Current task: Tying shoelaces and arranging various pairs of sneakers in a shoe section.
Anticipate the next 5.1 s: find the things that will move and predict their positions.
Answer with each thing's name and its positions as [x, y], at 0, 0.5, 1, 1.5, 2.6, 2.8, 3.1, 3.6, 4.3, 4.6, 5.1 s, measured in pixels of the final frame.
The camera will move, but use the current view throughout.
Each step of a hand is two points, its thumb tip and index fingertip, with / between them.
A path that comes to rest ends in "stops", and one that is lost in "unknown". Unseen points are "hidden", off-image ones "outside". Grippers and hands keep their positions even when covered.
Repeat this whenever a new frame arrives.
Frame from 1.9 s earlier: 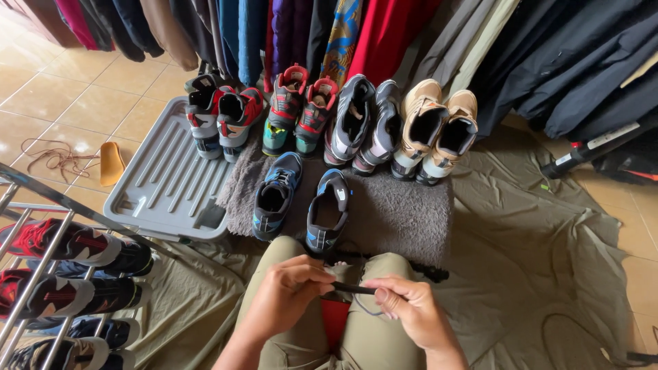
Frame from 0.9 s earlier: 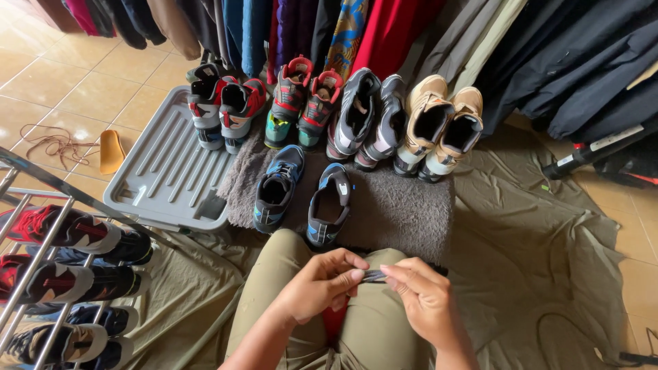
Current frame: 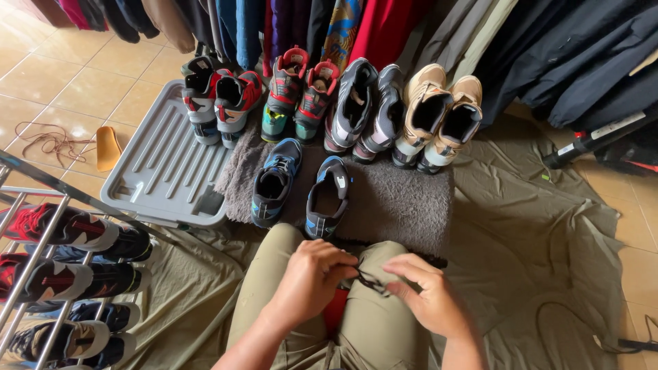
dark gray shoelace: [368, 282] [360, 282] [353, 274] [364, 255] [335, 262] [335, 262] [339, 267] [351, 274] [360, 274] [348, 270] [361, 275]
left hand: [354, 273]/[355, 263] [344, 283]/[350, 277] [353, 280]/[353, 238] [357, 249]/[359, 264] [322, 250]/[358, 254] [342, 261]/[335, 264] [343, 271]/[344, 268] [347, 274]/[353, 272] [352, 277]/[353, 271] [347, 272]/[347, 267] [353, 281]/[355, 275]
right hand: [385, 287]/[381, 270] [364, 291]/[352, 277] [372, 278]/[362, 267] [371, 265]/[366, 246] [339, 279]/[337, 256] [352, 281]/[341, 259] [350, 283]/[345, 262] [352, 284]/[349, 279] [369, 278]/[362, 265] [359, 304]/[354, 296] [348, 287]/[356, 303]

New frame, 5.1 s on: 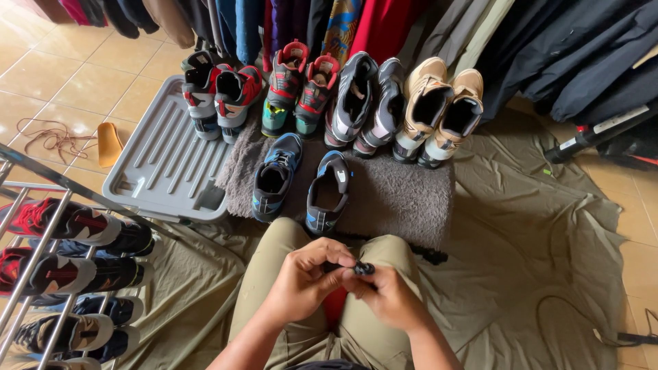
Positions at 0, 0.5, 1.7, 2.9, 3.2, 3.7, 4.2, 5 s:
dark gray shoelace: [358, 268] [363, 291] [350, 281] [360, 274] [352, 272] [360, 274] [374, 304] [377, 307]
left hand: [349, 274]/[352, 268] [354, 294]/[359, 287] [346, 287]/[351, 278] [344, 280]/[348, 269] [340, 274]/[344, 264] [339, 280]/[345, 270] [349, 309]/[353, 299] [352, 310]/[355, 302]
right hand: [345, 281]/[353, 296] [370, 265]/[369, 264] [362, 290]/[365, 297] [345, 288]/[347, 292] [355, 303]/[363, 311] [343, 296]/[336, 292] [366, 278]/[362, 275] [363, 277]/[361, 278]

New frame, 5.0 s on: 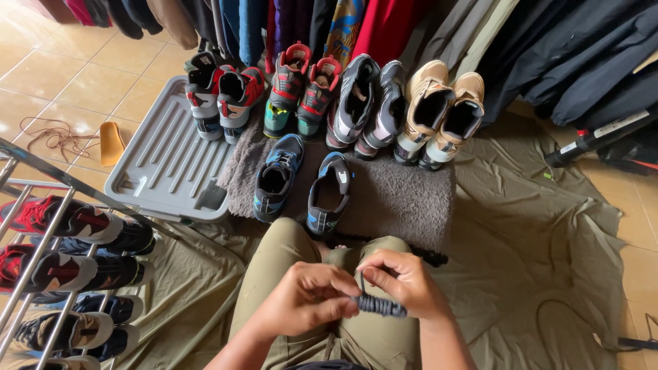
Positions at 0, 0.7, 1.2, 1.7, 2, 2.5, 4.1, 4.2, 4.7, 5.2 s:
dark gray shoelace: [377, 305] [368, 274] [356, 252] [371, 274] [364, 251] [358, 246] [358, 254] [347, 252] [343, 261] [349, 265]
left hand: [352, 309]/[356, 300] [345, 282]/[352, 266] [341, 265]/[343, 253] [348, 276]/[359, 265] [343, 262]/[352, 245] [346, 265]/[350, 252] [342, 286]/[341, 271] [337, 279]/[336, 265] [333, 278]/[339, 259] [334, 261]/[342, 257]
right hand: [363, 276]/[361, 277] [372, 272]/[361, 261] [353, 317]/[353, 319] [366, 280]/[361, 272] [365, 267]/[366, 260] [357, 263]/[360, 259] [376, 265]/[375, 259] [360, 273]/[361, 261] [349, 278]/[348, 271] [350, 278]/[349, 265]

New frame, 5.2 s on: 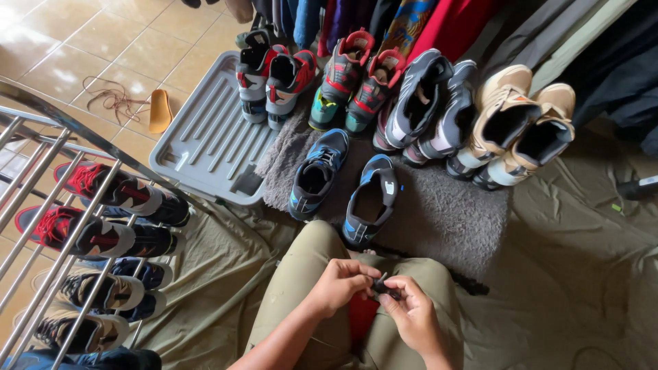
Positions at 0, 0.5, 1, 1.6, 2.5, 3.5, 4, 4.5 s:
blue and black unlaced sneaker: [371, 199] [371, 199] [387, 200] [452, 220] stops
blue and black laced sneaker: [318, 174] [318, 174] [319, 168] [387, 223] [392, 263] [390, 270] [384, 260] [393, 272]
left hand: [368, 280]/[377, 277] [362, 262]/[365, 255] [311, 214]/[306, 182] [372, 287]/[367, 265] [377, 298]/[379, 289] [252, 226]/[259, 246] [387, 286]/[377, 279] [371, 252]/[372, 253]
right hand: [383, 301]/[383, 286] [364, 206]/[370, 197] [363, 244]/[371, 240] [416, 250]/[423, 237] [410, 323]/[413, 330] [473, 318]/[491, 310] [404, 298]/[415, 280] [399, 298]/[403, 288]

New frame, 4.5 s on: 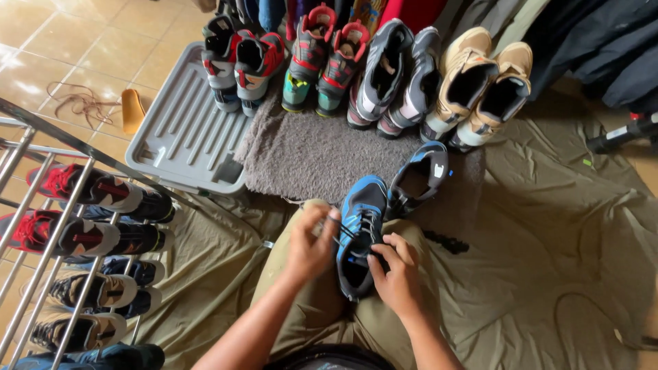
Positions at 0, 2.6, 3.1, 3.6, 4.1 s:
blue and black laced sneaker: [360, 232] [351, 231] [346, 235] [356, 233] [325, 262]
left hand: [336, 216]/[338, 217] [314, 260]/[315, 259] [326, 263]/[324, 250] [330, 262]/[339, 251] [311, 277]/[325, 265]
right hand: [370, 258]/[373, 249] [370, 242]/[371, 233] [348, 257]/[332, 244] [360, 250]/[350, 241] unknown

